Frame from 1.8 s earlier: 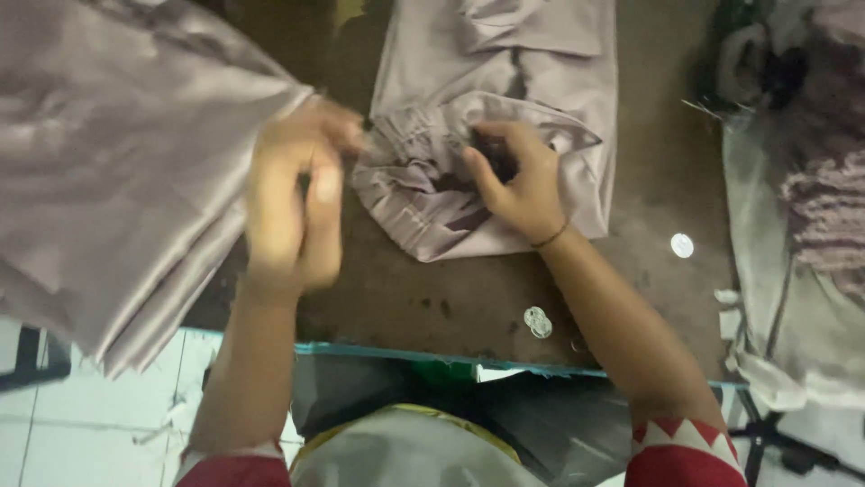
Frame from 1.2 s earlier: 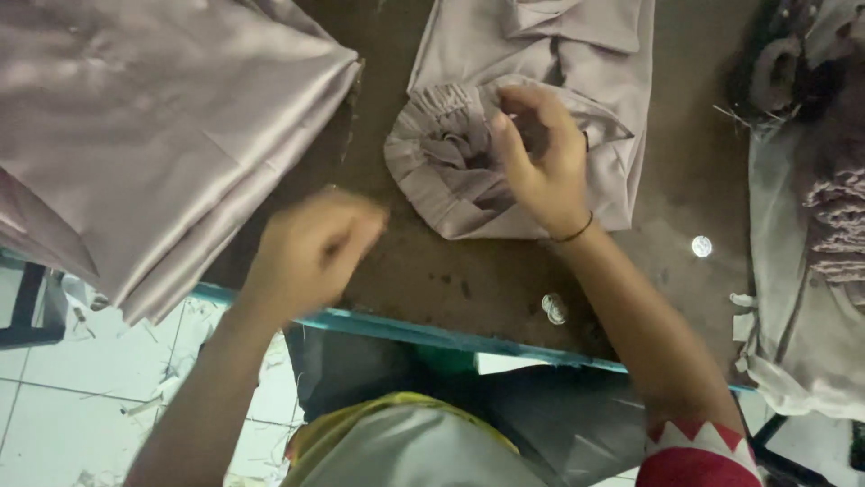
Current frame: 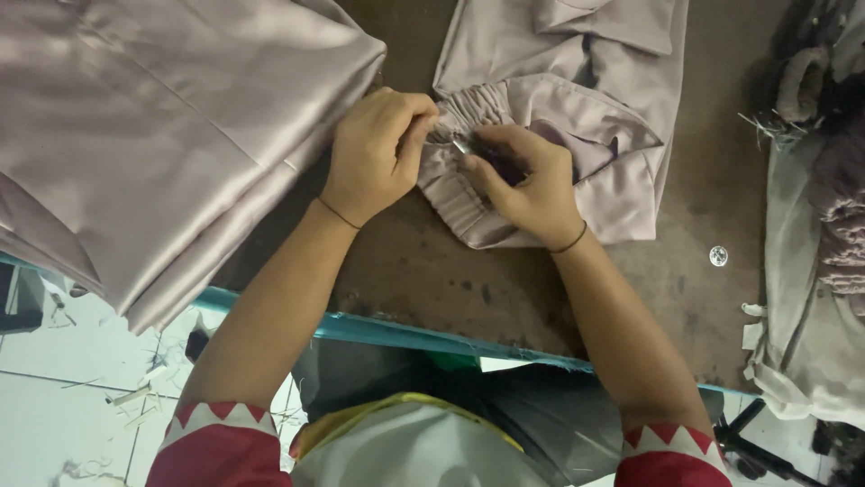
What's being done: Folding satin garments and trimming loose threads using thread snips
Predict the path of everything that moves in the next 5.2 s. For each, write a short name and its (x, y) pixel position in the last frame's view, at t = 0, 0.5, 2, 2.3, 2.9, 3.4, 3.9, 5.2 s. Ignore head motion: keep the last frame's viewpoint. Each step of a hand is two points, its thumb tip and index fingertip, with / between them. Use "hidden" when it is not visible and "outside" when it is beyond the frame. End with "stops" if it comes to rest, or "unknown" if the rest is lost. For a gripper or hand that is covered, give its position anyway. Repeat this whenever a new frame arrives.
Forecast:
mauve satin trousers with elastic waistband: (561, 101) (563, 104) (562, 116) (570, 126) (573, 131) (571, 129) (565, 126) (563, 154)
blue-handled thread snips: (484, 154) (493, 159) (580, 221) (528, 270) (529, 275) (532, 272) (528, 267) (627, 209)
left hand: (429, 114)/(433, 118) (448, 126)/(458, 125) (473, 232)/(477, 220) (467, 238)/(485, 218) (470, 230)/(474, 223) (462, 214)/(469, 212) (471, 224)/(475, 222) unknown
right hand: (465, 159)/(475, 138) (465, 154)/(466, 136) (550, 229)/(551, 193) (498, 284)/(492, 241) (502, 287)/(497, 251) (503, 280)/(496, 247) (503, 277)/(497, 247) (582, 183)/(608, 218)

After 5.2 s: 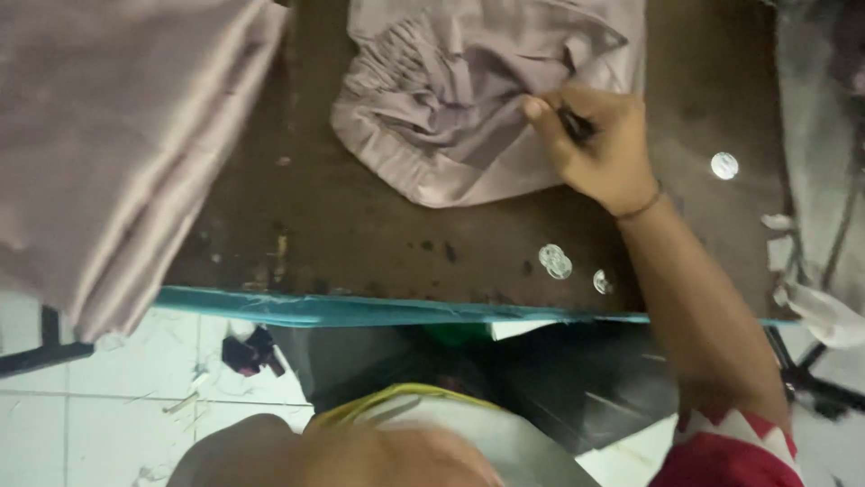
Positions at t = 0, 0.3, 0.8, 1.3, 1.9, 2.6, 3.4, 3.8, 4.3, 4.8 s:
mauve satin trousers with elastic waistband: (487, 74) (492, 67) (485, 64) (483, 67) (484, 73) (486, 63) (485, 28) (488, 26) (482, 8) outside
blue-handled thread snips: (573, 123) (517, 169) (495, 234) (505, 230) (494, 197) (496, 197) (508, 145) (502, 158) (602, 75) (681, 107)
right hand: (515, 104)/(556, 139) (483, 165)/(473, 151) (497, 245)/(484, 227) (494, 249)/(475, 234) (473, 216)/(462, 194) (474, 219)/(467, 193) (495, 168)/(475, 137) (500, 181)/(483, 141) (545, 88)/(599, 62) (647, 127)/(668, 74)

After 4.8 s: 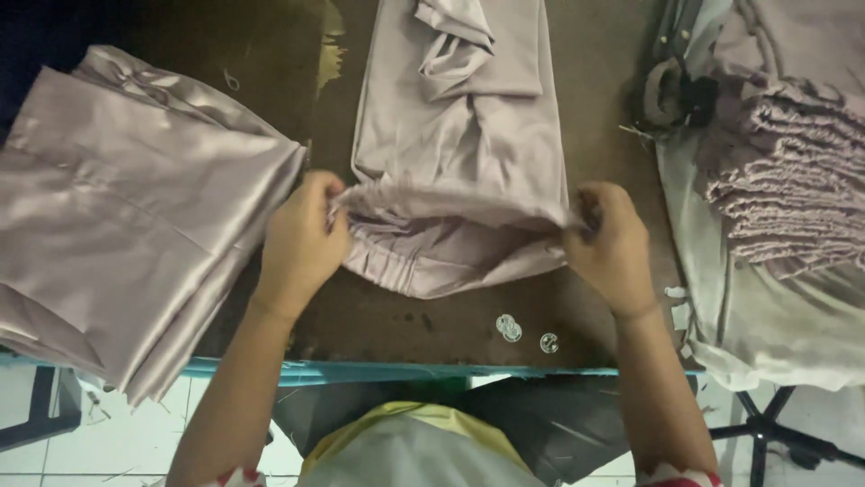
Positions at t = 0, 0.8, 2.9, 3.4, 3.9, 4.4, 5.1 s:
mauve satin trousers with elastic waistband: (459, 129) (446, 170) (432, 140) (432, 140) (445, 136) stops
blue-handled thread snips: (589, 214) (596, 308) hidden (648, 180) (458, 194) (448, 218) (429, 214)
left hand: (342, 215)/(334, 192) (314, 303)/(298, 279) (198, 449)/(184, 470) (139, 484)/outside (404, 229)/(394, 208) (395, 213)/(394, 216) (387, 209)/(390, 211)
right hand: (569, 226)/(578, 192) (580, 309)/(596, 267) (645, 164)/(630, 161) (629, 167)/(612, 159) (433, 199)/(438, 175) (432, 225)/(432, 201) (426, 219)/(424, 202)

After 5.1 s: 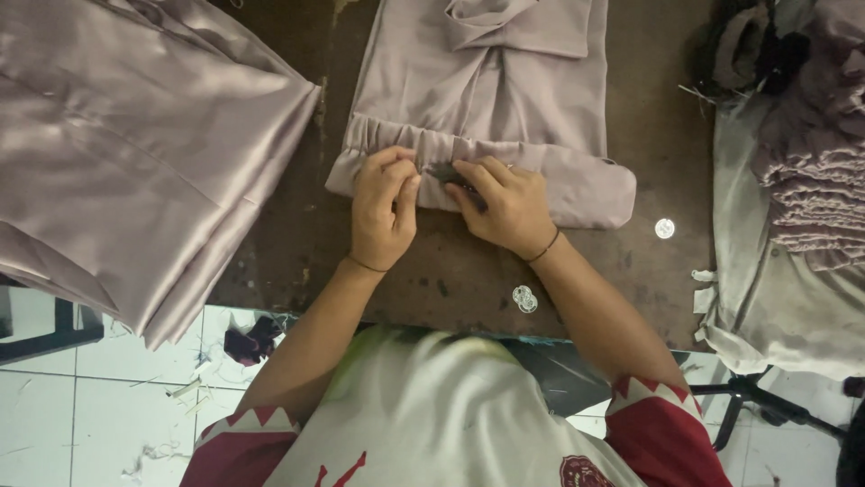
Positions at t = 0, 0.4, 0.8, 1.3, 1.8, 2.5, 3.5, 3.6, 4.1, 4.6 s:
mauve satin trousers with elastic waistband: (484, 92) (484, 91) (484, 94) (481, 99) (483, 100) (464, 154) (473, 104) (470, 106) (464, 112) (475, 108)
blue-handled thread snips: (457, 181) (459, 190) (464, 187) (645, 122) (639, 187) (677, 304) hidden hidden hidden (672, 207)
left hand: (413, 175)/(417, 177) (418, 176)/(422, 178) (416, 177)/(420, 179) (208, 329)/(246, 345) (361, 167)/(350, 104) (275, 294)/(298, 287) (352, 256)/(358, 243) (354, 258)/(359, 243) (345, 248)/(353, 236) (345, 245)/(351, 234)
right hand: (453, 186)/(453, 168) (445, 184)/(446, 167) (449, 179)/(450, 167) (624, 108)/(623, 108) (605, 195)/(624, 175) (640, 302)/(641, 302) (643, 152)/(678, 144) (599, 87)/(627, 102) outside outside

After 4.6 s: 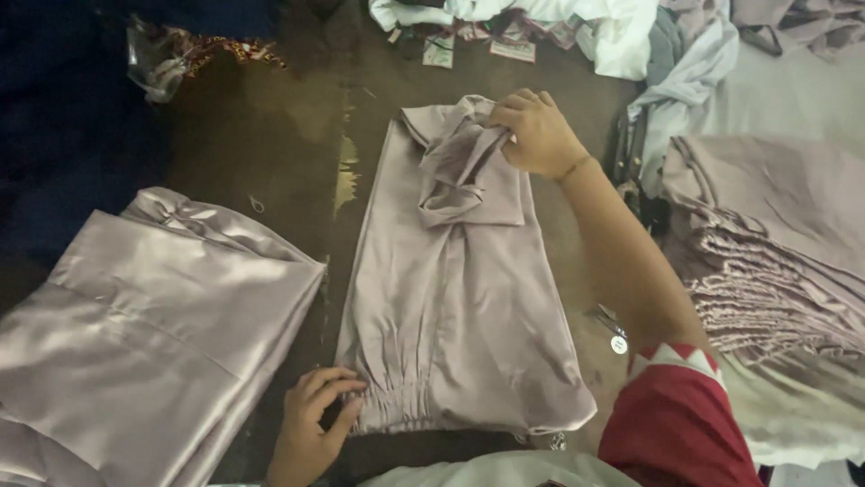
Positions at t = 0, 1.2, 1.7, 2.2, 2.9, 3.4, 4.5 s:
mauve satin trousers with elastic waistband: (457, 271) (462, 278) (472, 272) (478, 279) (483, 282) (474, 277) (474, 279)
left hand: (359, 401)/(363, 389) (427, 174)/(414, 172) (463, 297)/(461, 285) (484, 354)/(468, 332) (470, 282)/(474, 262) (391, 399)/(397, 345) (377, 353)/(392, 328)
right hand: (509, 143)/(490, 129) (536, 358)/(526, 292) (547, 293)/(564, 253) (599, 304)/(603, 279) (602, 285)/(593, 280) (551, 390)/(544, 372) (541, 330)/(538, 323)

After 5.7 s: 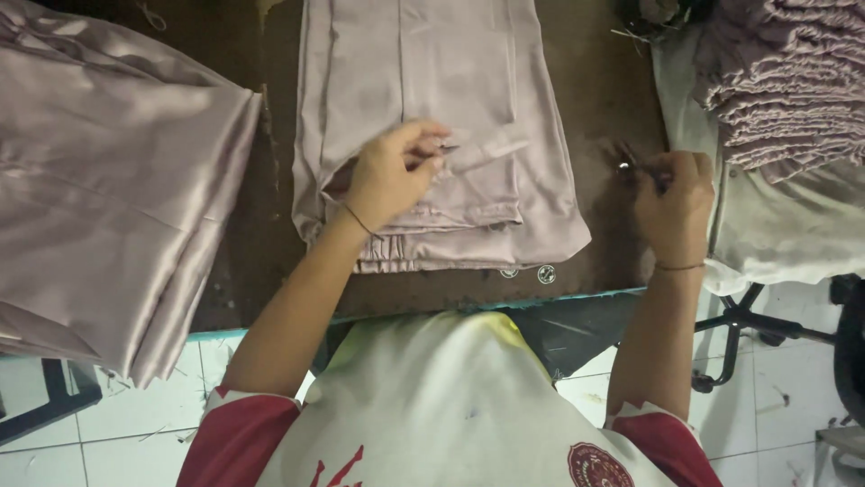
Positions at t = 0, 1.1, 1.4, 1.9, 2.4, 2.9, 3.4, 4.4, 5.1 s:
mauve satin trousers with elastic waistband: (430, 115) (414, 109) (418, 117) (424, 116) (421, 126) (419, 130) (419, 119) stops
blue-handled thread snips: (646, 170) (487, 108) (473, 175) (468, 178) (538, 177) (501, 187) (434, 141) (415, 182) (420, 163)
left hand: (440, 164)/(450, 136) (440, 162)/(443, 152) (432, 147)/(438, 142) (437, 150)/(442, 148) (325, 243)/(335, 235) (178, 418)/(201, 439) (380, 175)/(378, 157) (362, 153)/(359, 148) (345, 152)/(340, 147)
right hand: (646, 177)/(655, 166) (466, 113)/(466, 125) (459, 175)/(471, 165) (449, 177)/(461, 171) (519, 153)/(507, 157) (474, 192)/(468, 157) (443, 139)/(437, 155) (394, 179)/(409, 160) (401, 159)/(411, 149)

